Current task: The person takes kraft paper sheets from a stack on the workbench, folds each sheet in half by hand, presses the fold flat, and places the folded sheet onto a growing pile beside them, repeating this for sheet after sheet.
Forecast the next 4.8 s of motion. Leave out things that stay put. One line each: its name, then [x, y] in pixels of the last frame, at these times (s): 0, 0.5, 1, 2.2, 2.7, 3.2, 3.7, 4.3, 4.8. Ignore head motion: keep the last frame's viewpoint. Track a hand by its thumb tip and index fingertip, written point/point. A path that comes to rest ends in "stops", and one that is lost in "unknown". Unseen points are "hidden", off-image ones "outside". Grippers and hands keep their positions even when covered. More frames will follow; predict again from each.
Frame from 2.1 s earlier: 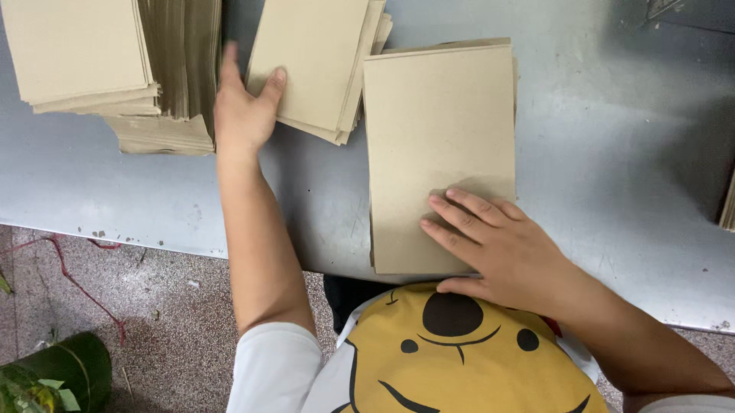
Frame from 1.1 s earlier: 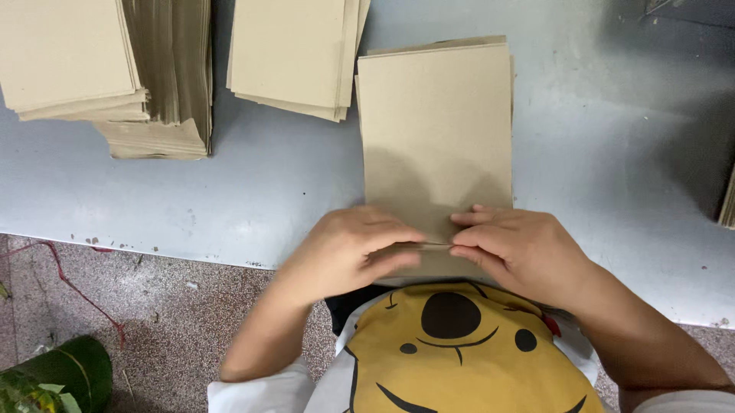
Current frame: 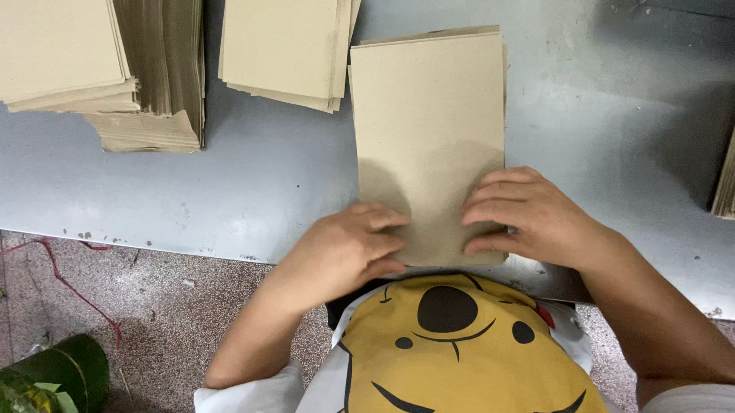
kraft paper sheet: [430, 151] [430, 148] [434, 148] [434, 146] [432, 146] [432, 142] [417, 160] [427, 154] [442, 179]
left hand: [398, 271]/[398, 245] [395, 264]/[389, 248] [401, 255]/[395, 239] [402, 269]/[407, 232] [393, 271]/[412, 234] [395, 237]/[398, 227] [410, 217]/[404, 185] [398, 183]/[370, 140] [409, 199]/[390, 164]
right hand: [467, 260]/[464, 225] [487, 276]/[474, 232] [464, 279]/[470, 243] [453, 266]/[463, 232] [456, 266]/[461, 230] [449, 268]/[448, 225] [480, 196]/[481, 147] [469, 182]/[493, 119] [485, 185]/[504, 124]

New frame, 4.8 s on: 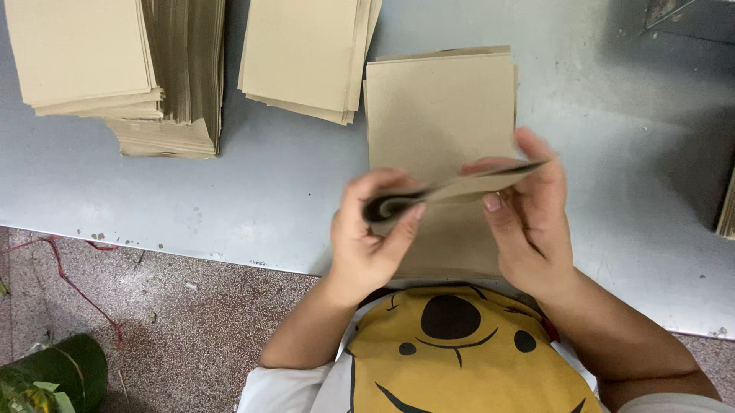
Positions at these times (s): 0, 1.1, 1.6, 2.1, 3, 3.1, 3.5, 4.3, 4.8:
kraft paper sheet: [450, 192] [440, 286] [417, 218] [290, 203] stops
left hand: [417, 210]/[400, 175] [439, 261]/[437, 255] [348, 284]/[354, 263] [259, 230]/[191, 210] [400, 284]/[394, 271] [398, 283]/[391, 273] [398, 270]/[388, 264] [392, 255]/[397, 250] [397, 236]/[398, 232]
right hand: [492, 199]/[512, 140] [466, 244]/[468, 208] [501, 188]/[510, 182] [459, 292]/[442, 249] [459, 289]/[444, 249] [459, 287]/[445, 248] [464, 278]/[451, 251] [455, 276]/[447, 245] [451, 265]/[446, 237]

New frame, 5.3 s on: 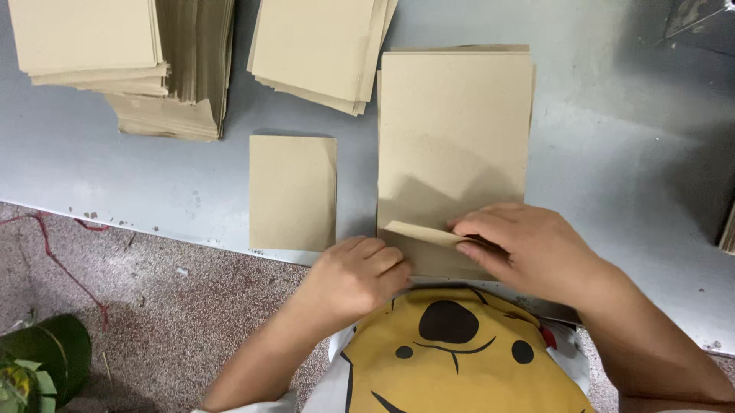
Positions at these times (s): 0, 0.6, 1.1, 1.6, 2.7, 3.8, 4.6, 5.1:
kraft paper sheet: [454, 158] [453, 160] [453, 160] [451, 163] [454, 210] [519, 277] [303, 193] [298, 174]
left hand: [399, 287]/[404, 271] [387, 277]/[390, 272] [390, 266]/[407, 250] [443, 247]/[391, 197] [416, 210]/[412, 193] [493, 286]/[476, 278] [266, 234]/[239, 258] [314, 237]/[293, 194]
right hand: [463, 248]/[460, 233] [460, 249]/[455, 232] [462, 251]/[452, 231] [481, 246]/[470, 230] [523, 206]/[521, 181] [549, 250]/[564, 223] [450, 289]/[447, 249] [454, 278]/[446, 255]

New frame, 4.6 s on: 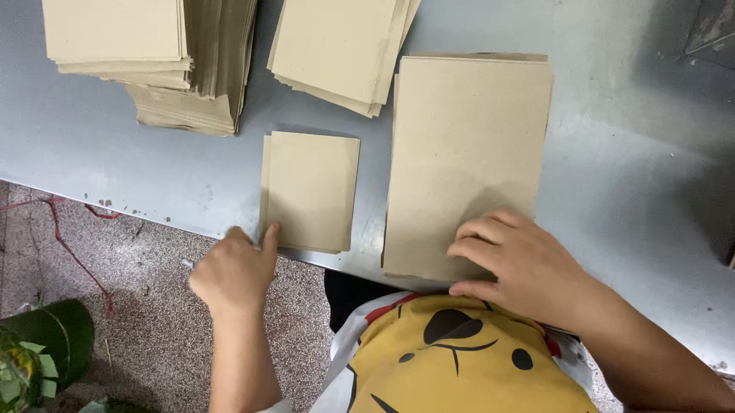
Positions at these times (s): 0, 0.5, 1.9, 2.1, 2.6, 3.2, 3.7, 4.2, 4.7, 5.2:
kraft paper sheet: [312, 192] [308, 172] [315, 164] stops
kraft paper sheet: [467, 168] [467, 168] [470, 153] [474, 149] [476, 152] [483, 154] [485, 152] [485, 147] [485, 150] [503, 251]
left hand: [274, 230]/[245, 253] [321, 235]/[303, 192] [443, 220]/[362, 142] [442, 217]/[369, 138] [392, 234]/[379, 171] [420, 277]/[374, 173] [422, 265]/[386, 184] [410, 238]/[406, 202] [439, 264]/[381, 179] [454, 289]/[451, 206]
right hand: [455, 294]/[453, 255] [459, 284]/[452, 260] [511, 229]/[516, 191] [503, 239]/[499, 202] [493, 234]/[501, 193] [442, 278]/[448, 234] [439, 277]/[446, 229] [450, 259]/[461, 252] [442, 270]/[450, 239] [544, 252]/[546, 225]

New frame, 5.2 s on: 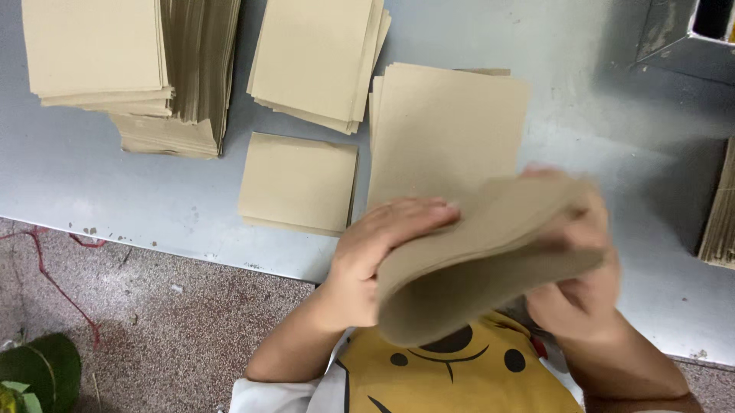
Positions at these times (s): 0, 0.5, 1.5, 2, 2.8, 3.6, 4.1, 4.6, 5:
kraft paper sheet: [482, 255] [452, 232] [460, 215] [476, 286] [296, 164] [300, 172] stops
kraft paper sheet: [448, 155] [448, 155] [448, 155] [448, 155] [448, 155] [445, 174] [417, 179] [444, 229] [441, 235]
left hand: [439, 295]/[429, 214] [433, 248]/[431, 218] [415, 234]/[414, 211] [453, 288]/[459, 279] [243, 207]/[250, 198] [398, 273]/[390, 246] [414, 244]/[366, 181] [432, 240]/[435, 214] [424, 248]/[405, 230]
right hand: [521, 253]/[520, 227] [489, 229]/[491, 211] [503, 216]/[495, 203] [462, 287]/[475, 266] [432, 301]/[435, 252] [457, 285]/[453, 262] [471, 270]/[457, 256] [486, 223]/[486, 190] [487, 237]/[478, 216]

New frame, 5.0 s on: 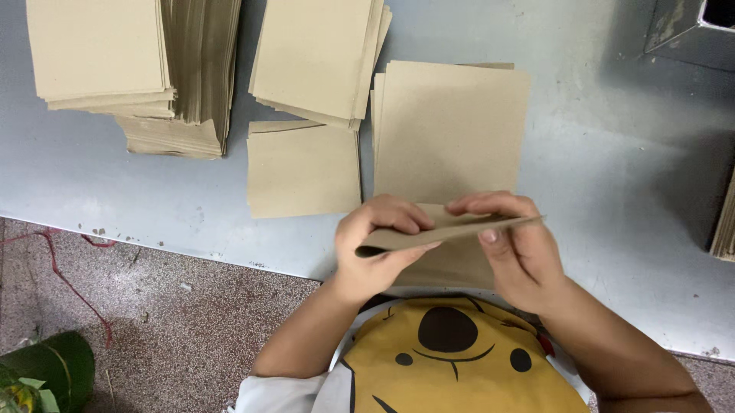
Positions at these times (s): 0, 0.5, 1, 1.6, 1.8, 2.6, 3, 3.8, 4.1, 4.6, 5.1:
kraft paper sheet: [446, 233] [470, 281] [391, 240] [303, 175] [303, 175] [303, 175] [303, 175] [303, 175] hidden hidden hidden
kraft paper sheet: [450, 169] [450, 169] [450, 169] [450, 169] [454, 167] [451, 167] [465, 232] [497, 273] [308, 185] [299, 176] [299, 176]
left hand: [428, 245]/[408, 228] [453, 272]/[451, 263] [312, 252]/[321, 242] [320, 238]/[321, 204] [397, 277]/[404, 250] [424, 247]/[410, 213] [443, 239]/[437, 219] [435, 303]/[404, 302] [242, 244]/[261, 221] [357, 258]/[358, 228] [396, 277]/[394, 254]
right hand: [492, 234]/[483, 212] [473, 263]/[478, 235] [532, 208]/[543, 213] [448, 293]/[442, 257] [447, 293]/[442, 256] [477, 263]/[468, 247] [512, 231]/[521, 187] [538, 217]/[540, 218] [465, 255]/[475, 227] [443, 290]/[442, 255] [448, 276]/[443, 267]

